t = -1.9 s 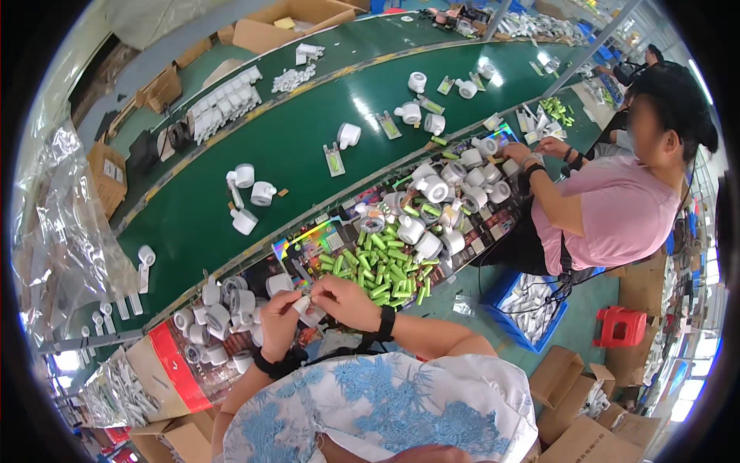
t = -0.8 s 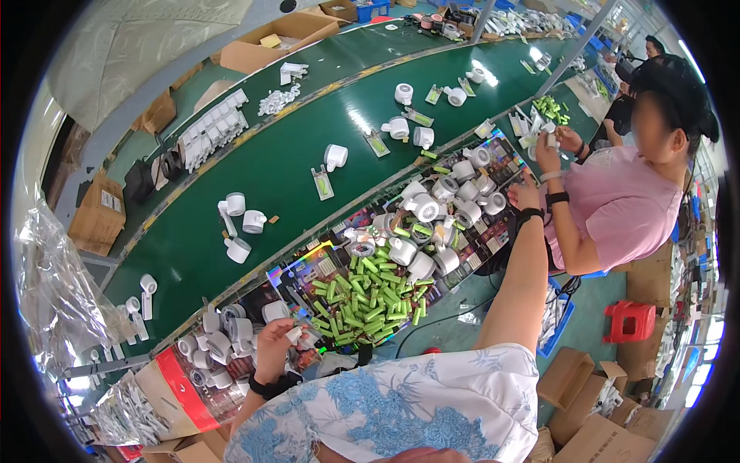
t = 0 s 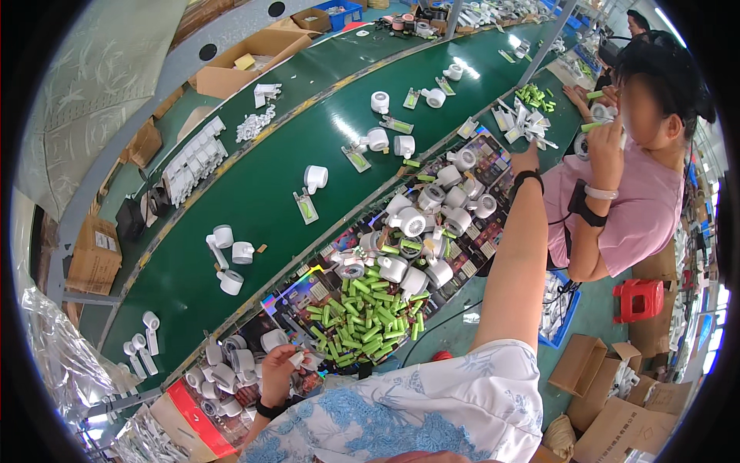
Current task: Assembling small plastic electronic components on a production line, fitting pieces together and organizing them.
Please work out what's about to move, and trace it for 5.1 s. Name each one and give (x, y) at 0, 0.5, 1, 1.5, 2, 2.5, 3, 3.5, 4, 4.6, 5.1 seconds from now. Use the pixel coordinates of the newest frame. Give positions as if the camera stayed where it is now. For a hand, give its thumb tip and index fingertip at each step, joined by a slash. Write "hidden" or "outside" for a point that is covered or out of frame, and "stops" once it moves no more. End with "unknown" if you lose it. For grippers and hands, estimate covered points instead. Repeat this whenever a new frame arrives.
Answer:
white fan head: (310, 360) (309, 360) (307, 363) (308, 374) (308, 370) (455, 192) hidden hidden hidden hidden hidden
white fan head: hidden hidden hidden hidden hidden (282, 383) (282, 383) (291, 369) (267, 395) (276, 375) (283, 375)
left hand: (298, 355)/(298, 348) (296, 357)/(295, 349) (292, 358)/(290, 350) (290, 373)/(286, 364) (293, 379)/(286, 368) (263, 379)/(262, 370) (257, 370)/(257, 364) (287, 355)/(283, 355) (265, 363)/(267, 353) (272, 358)/(275, 347) (268, 355)/(275, 344)
right hand: (514, 154)/(536, 137) (421, 206)/(416, 197) (306, 354)/(306, 351) (301, 372)/(302, 367) (302, 373)/(302, 370) (466, 180)/(467, 176) (376, 204)/(371, 195) (333, 301)/(331, 297) (300, 307)/(296, 303) (308, 304)/(302, 297) (285, 335)/(286, 334)

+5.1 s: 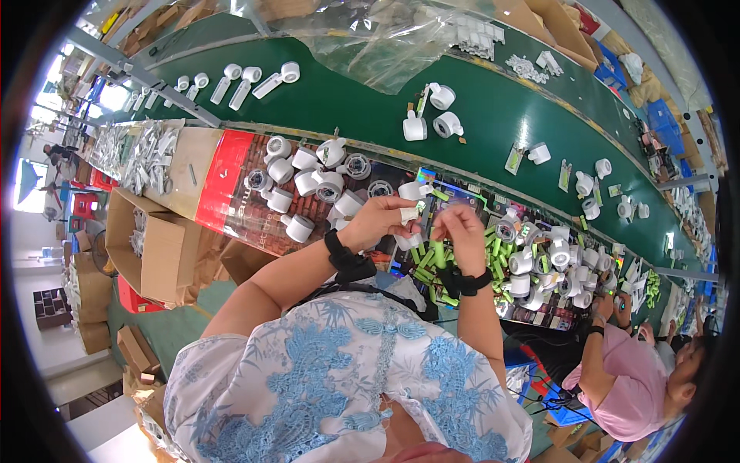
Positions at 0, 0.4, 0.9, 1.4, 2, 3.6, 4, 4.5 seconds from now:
white fan head: (407, 237) (402, 242) (403, 245) (427, 239) hidden hidden hidden hidden
white fan head: (412, 191) (412, 191) (412, 191) (412, 191) (412, 191) (413, 235) (409, 249) (403, 247)
left hand: (411, 210)/(420, 209) (409, 214)/(417, 214) (412, 229)/(420, 223) (414, 225)/(420, 220) (398, 200)/(404, 198) (410, 215)/(424, 206) (414, 228)/(428, 220) (411, 224)/(418, 217)
right hand: (446, 215)/(445, 215) (426, 224)/(424, 222) (428, 235)/(430, 234) (433, 235)/(435, 234) (611, 278)/(611, 277) (451, 226)/(446, 213) (437, 231)/(436, 228) (428, 234)/(429, 233)

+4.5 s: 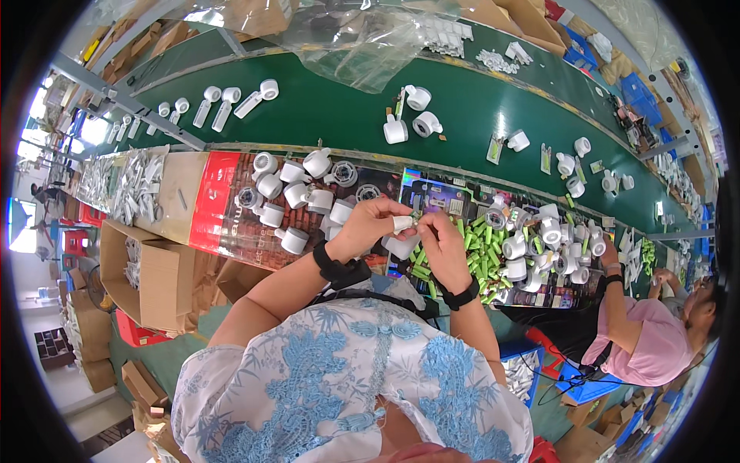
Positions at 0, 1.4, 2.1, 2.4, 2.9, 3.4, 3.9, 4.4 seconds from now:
white fan head: (400, 244) (418, 236) (570, 256) hidden hidden hidden hidden hidden
white fan head: (368, 194) (368, 194) (368, 194) (368, 194) (368, 194) (385, 205) (398, 227) (394, 197)
left hand: (405, 221)/(411, 214) (421, 230)/(423, 221) (347, 202)/(354, 194) (344, 194)/(349, 189) (374, 223)/(372, 218) (378, 199)/(378, 196) (389, 221)/(396, 217) (390, 212)/(394, 205)
right hand: (422, 228)/(423, 227) (442, 231)/(441, 229) (593, 250)/(595, 246) (601, 249)/(608, 242) (469, 232)/(469, 225) (460, 230)/(460, 230) (408, 212)/(402, 211) (408, 213)/(407, 211)

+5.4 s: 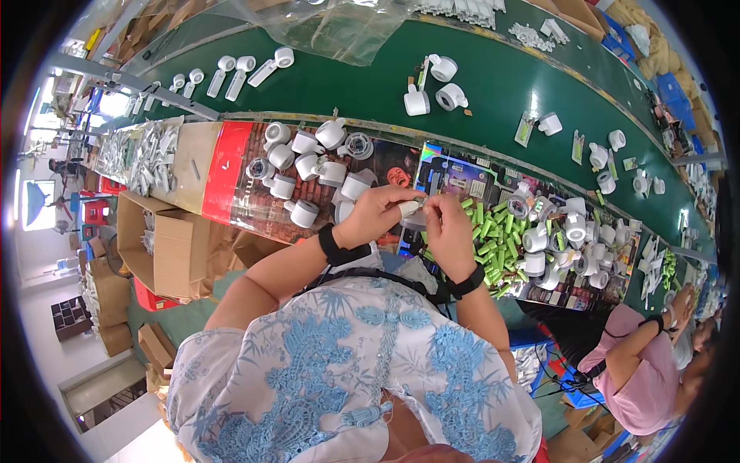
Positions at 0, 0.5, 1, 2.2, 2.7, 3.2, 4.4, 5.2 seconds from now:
white fan head: (413, 216) (465, 210) hidden hidden hidden hidden hidden hidden
white fan head: (356, 185) (356, 185) (356, 185) hidden (404, 218) (412, 221) (411, 233) (414, 233)
left hand: (408, 207)/(419, 194) (421, 215)/(433, 189) (349, 169)/(360, 158) (398, 194)/(394, 188) (413, 212)/(423, 201) (415, 204)/(423, 195) (412, 214)/(421, 211) (405, 213)/(411, 203)
right hand: (430, 208)/(434, 205) (487, 219)/(486, 218) (634, 273)/(641, 270) (460, 222)/(464, 218) (470, 203)/(465, 195) (438, 211)/(435, 198) (435, 219)/(436, 218) (433, 219)/(435, 218)

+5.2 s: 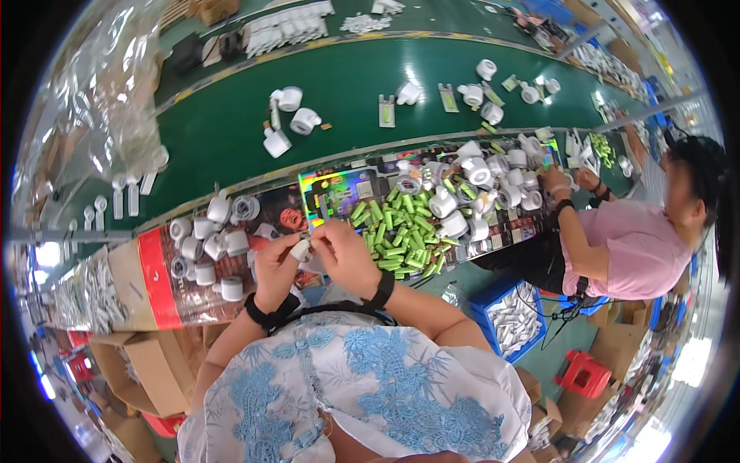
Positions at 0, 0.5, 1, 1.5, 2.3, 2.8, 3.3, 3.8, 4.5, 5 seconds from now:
white fan head: (287, 262) (287, 262) (287, 262) (292, 251) (282, 240) (291, 248) (292, 264) (297, 257) (301, 258) (306, 257)
left hand: (297, 249)/(299, 237) (256, 242)/(264, 226) (252, 246)/(255, 238) (292, 282)/(297, 275) (292, 261)/(301, 253) (310, 278)/(309, 274) (302, 255)/(307, 247) (295, 240)/(301, 229) (294, 246)/(299, 237) (303, 250)/(303, 241)
right hand: (318, 243)/(319, 241) (552, 176)/(548, 163) (519, 137)/(521, 131) (383, 238)/(377, 232) (345, 199)/(337, 194) (339, 213)/(339, 211) (334, 226)/(333, 226) (316, 240)/(317, 239) stops

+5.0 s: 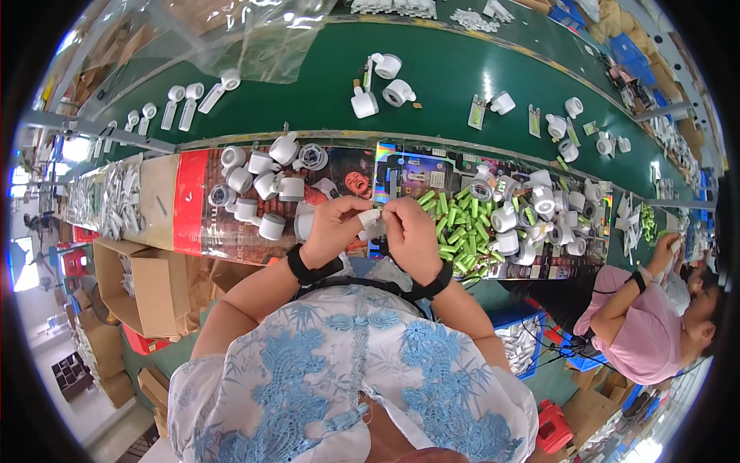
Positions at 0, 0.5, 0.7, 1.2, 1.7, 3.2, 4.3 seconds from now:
white fan head: (305, 222) (305, 222) (305, 222) (305, 222) (305, 222) (343, 208) (378, 211)
left hand: (371, 220)/(372, 211) (316, 203)/(324, 191) (310, 198)/(316, 190) (300, 254)/(297, 236) (325, 214)/(326, 198) (342, 202)/(348, 196) (376, 205)/(384, 197)
right hand: (389, 217)/(390, 214) (588, 217)/(585, 208) (602, 208)/(604, 205) (549, 207)/(551, 197) (486, 190)/(489, 187) (442, 212)/(442, 207) (402, 210)/(404, 207)

